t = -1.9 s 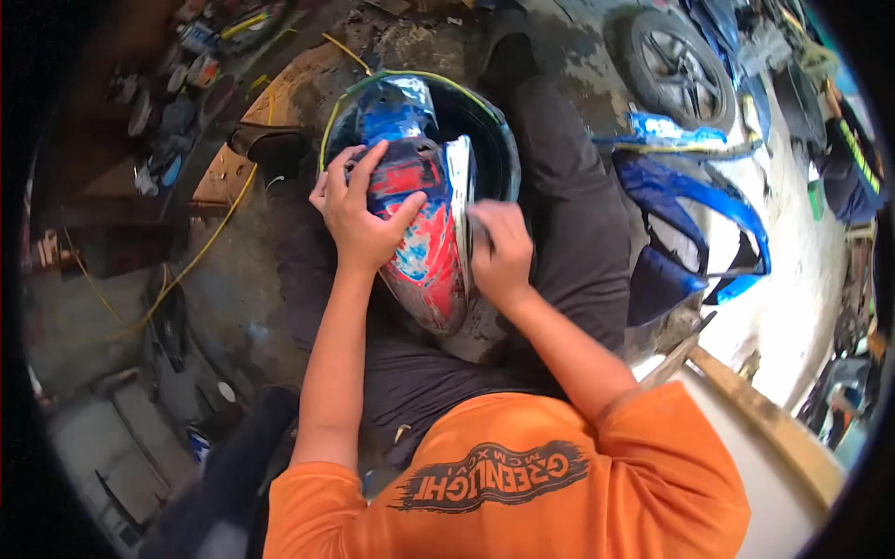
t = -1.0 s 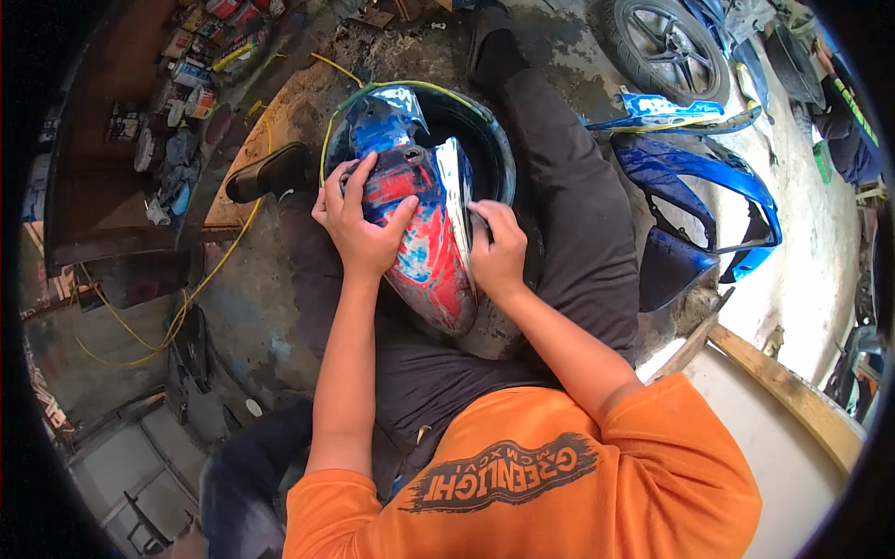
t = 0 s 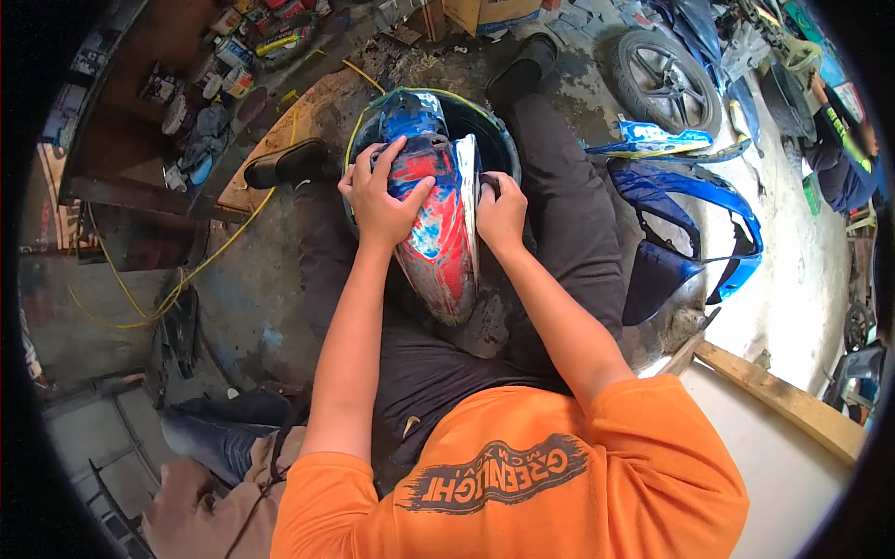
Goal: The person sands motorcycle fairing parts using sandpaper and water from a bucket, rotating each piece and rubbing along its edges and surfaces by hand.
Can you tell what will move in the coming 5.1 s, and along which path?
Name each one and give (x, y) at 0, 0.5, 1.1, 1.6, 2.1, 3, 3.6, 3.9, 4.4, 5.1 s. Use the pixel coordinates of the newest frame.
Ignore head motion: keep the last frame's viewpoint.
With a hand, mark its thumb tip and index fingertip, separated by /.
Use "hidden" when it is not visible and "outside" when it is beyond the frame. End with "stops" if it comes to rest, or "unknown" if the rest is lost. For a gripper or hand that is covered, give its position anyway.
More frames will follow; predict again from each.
small dark piece of sandpaper: (488, 183) (480, 168) (483, 171) (477, 164) (486, 166) (488, 183) (472, 184) (476, 177) (478, 171) (492, 179)
left hand: (429, 179)/(401, 137) (423, 182)/(396, 142) (424, 179)/(396, 139) (419, 183)/(393, 143) (420, 182)/(394, 142) (415, 182)/(389, 142) (412, 185)/(385, 146) (415, 184)/(388, 144) (420, 184)/(392, 143) (416, 197)/(360, 166)
right hand: (485, 177)/(483, 168) (478, 167)/(475, 160) (480, 169)/(479, 159) (477, 162)/(476, 153) (480, 162)/(479, 154) (479, 180)/(477, 172) (474, 177)/(472, 168) (476, 174)/(473, 163) (478, 161)/(475, 151) (489, 171)/(487, 161)

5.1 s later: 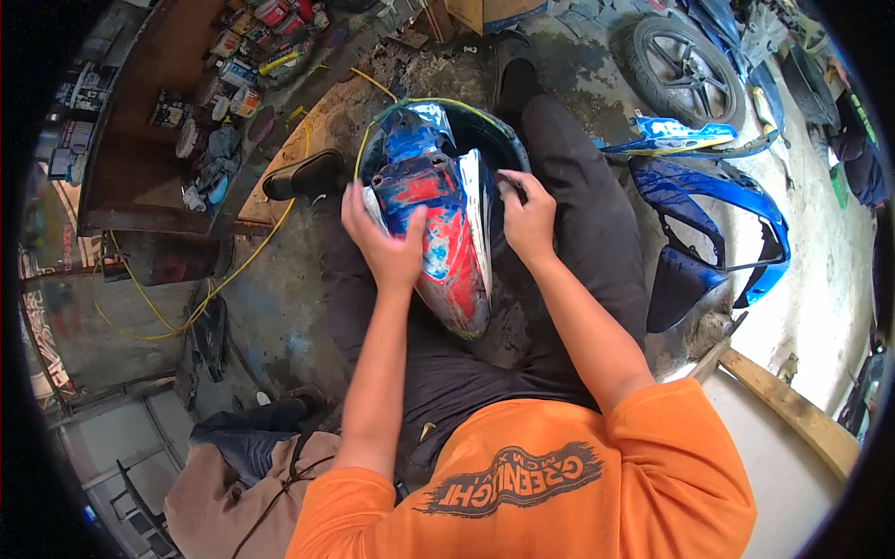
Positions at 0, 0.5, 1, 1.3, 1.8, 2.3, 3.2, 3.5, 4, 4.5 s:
blue, red and white motorcycle fender: (435, 218) (434, 218) (444, 216) (442, 217) (449, 222) (466, 217) (461, 216) (460, 214) (453, 219) (446, 221)
small dark piece of sandpaper: (509, 186) (505, 195) (503, 204) (473, 201) (478, 204) (505, 157) (509, 150) (496, 164) (502, 148) (475, 188)
left hand: (429, 210)/(369, 181) (435, 237)/(382, 215) (404, 245)/(407, 216) (401, 244)/(415, 220) (419, 196)/(385, 157) (450, 196)/(401, 153) (447, 200)/(397, 156) (442, 199)/(394, 156) (436, 199)/(389, 159) (432, 202)/(386, 162)
right hand: (505, 178)/(502, 167) (498, 193)/(494, 185) (490, 202)/(489, 190) (466, 202)/(462, 188) (473, 203)/(470, 190) (512, 168)/(494, 145) (507, 168)/(492, 154) (502, 175)/(484, 161) (504, 165)/(488, 152) (489, 189)/(466, 169)

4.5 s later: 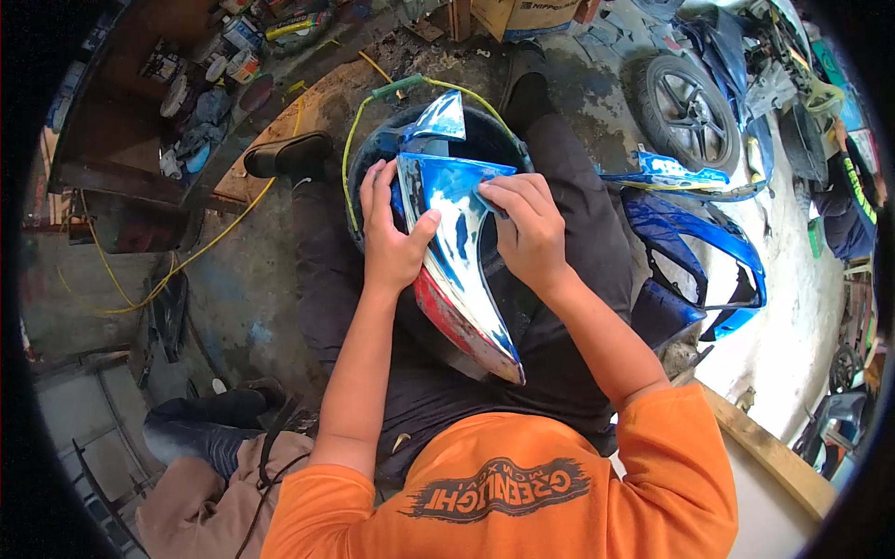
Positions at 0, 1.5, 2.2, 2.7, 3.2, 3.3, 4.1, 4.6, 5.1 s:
small dark piece of sandpaper: (491, 203) (467, 215) (504, 177) (496, 185) (494, 187) (498, 182) (515, 176) (512, 171) (496, 214)
right hand: (503, 205)/(487, 182) (490, 208)/(478, 196) (509, 194)/(495, 170) (505, 203)/(487, 188) (505, 195)/(492, 175) (504, 198)/(488, 181) (513, 194)/(497, 175) (504, 181)/(504, 166) (497, 201)/(491, 189)

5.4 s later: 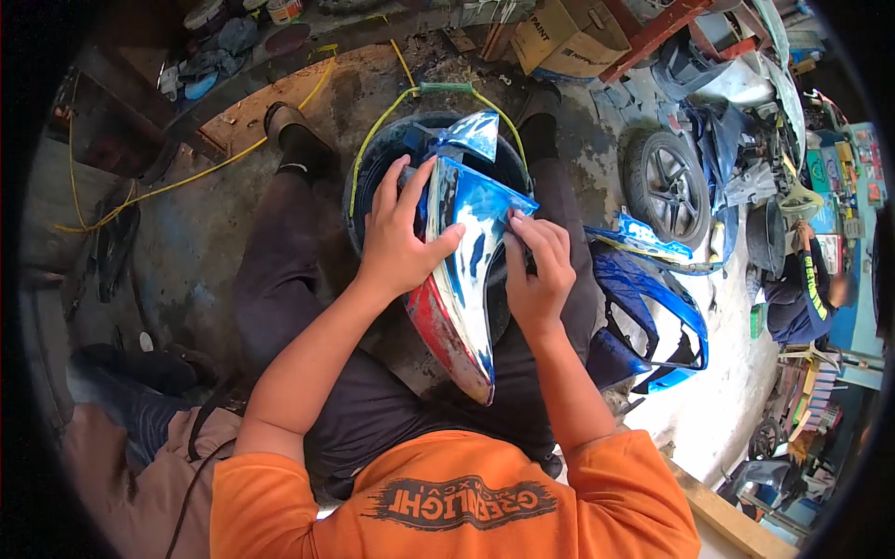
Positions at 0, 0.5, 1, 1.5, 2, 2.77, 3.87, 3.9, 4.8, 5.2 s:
small dark piece of sandpaper: (516, 224) (541, 210) (513, 227) (509, 228) (537, 207) (492, 230) (517, 213) (507, 215) (526, 202) (507, 220)
right hand: (513, 227)/(517, 214) (525, 216)/(531, 203) (519, 221)/(523, 217) (512, 229)/(518, 223) (528, 213)/(534, 205) (507, 235)/(504, 220) (510, 230)/(511, 204) (507, 231)/(506, 207) (520, 217)/(517, 196) (509, 232)/(504, 211)

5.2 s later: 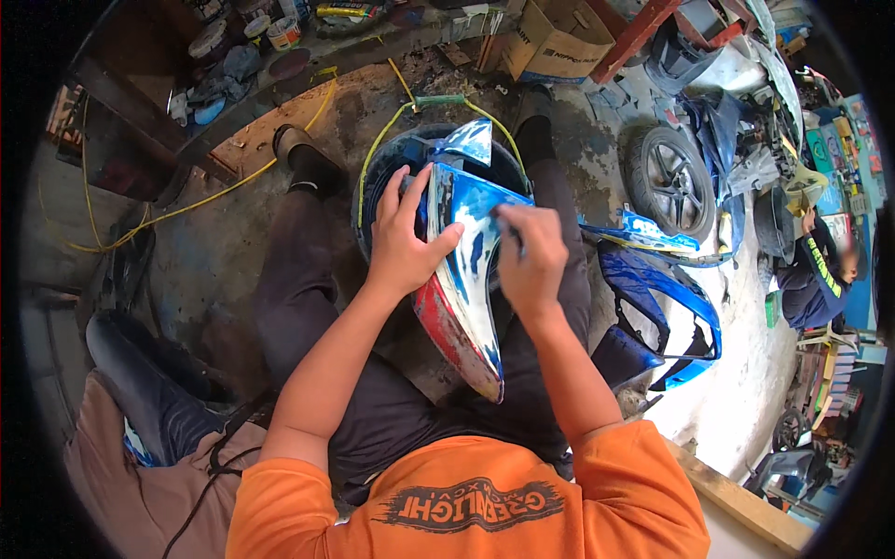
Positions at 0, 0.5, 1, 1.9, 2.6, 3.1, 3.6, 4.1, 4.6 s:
blue, red and white motorcycle fender: (468, 242) (466, 242) (466, 244) (454, 242) (442, 238) (455, 234) (457, 241) (461, 242) (454, 232)
small dark piece of sandpaper: (503, 221) (496, 225) (488, 234) (498, 216) (485, 221) (518, 201) hidden hidden hidden
left hand: (455, 225)/(423, 164) (457, 225)/(423, 163) (456, 223)/(423, 163) (444, 215)/(408, 154) (430, 215)/(409, 146) (452, 208)/(432, 139) (460, 209)/(439, 144) (458, 202)/(439, 137) (441, 200)/(434, 166)
right hand: (507, 233)/(499, 211) (506, 231)/(498, 213) (497, 244)/(487, 224) (505, 225)/(497, 210) (494, 222)/(486, 209) (514, 206)/(507, 194) (507, 220)/(496, 211) (508, 216)/(500, 207) (487, 225)/(479, 214)

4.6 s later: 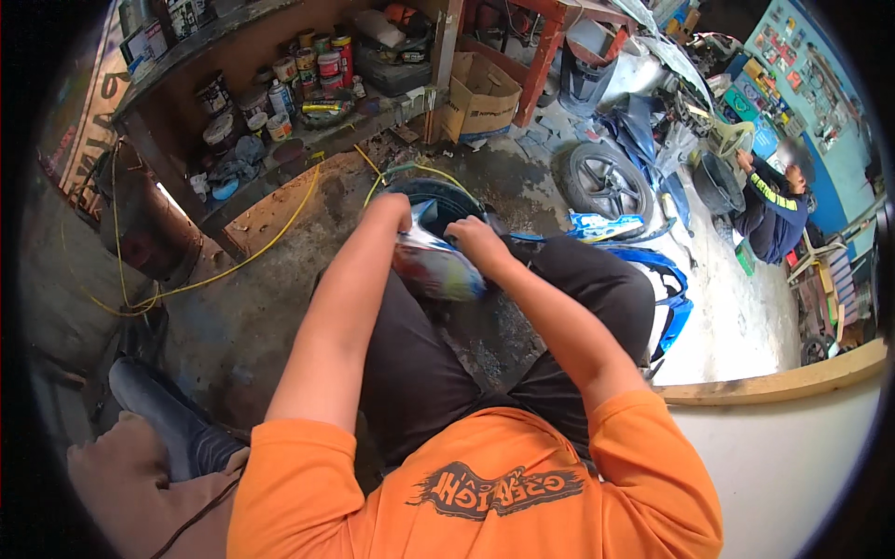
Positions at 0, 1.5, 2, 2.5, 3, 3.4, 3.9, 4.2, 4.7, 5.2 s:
blue, red and white motorcycle fender: (434, 259) (444, 220) (442, 155) (433, 161) (411, 212) (407, 237) (404, 255) (411, 279) (428, 245) (447, 243)
small dark piece of sandpaper: hidden (500, 172) (529, 175) (525, 178) (520, 173) (502, 180) (494, 184) (492, 191) (510, 168) (484, 213)
left hand: (418, 233)/(407, 214) (436, 167)/(436, 182) (391, 87)/(401, 101) (294, 100)/(321, 91) (291, 184)/(312, 166) (301, 239)/(319, 222) (304, 263)/(324, 250) (297, 276)/(319, 270) (342, 200)/(327, 180) (453, 271)/(451, 198)
right hand: (455, 238)/(447, 233) (495, 176)/(491, 170) (524, 177)/(519, 172) (517, 174)/(514, 170) (517, 173)/(513, 168) (498, 180)/(494, 174) (491, 185)/(486, 180) (487, 192)/(483, 186) (507, 172)/(504, 162) (496, 210)/(488, 203)

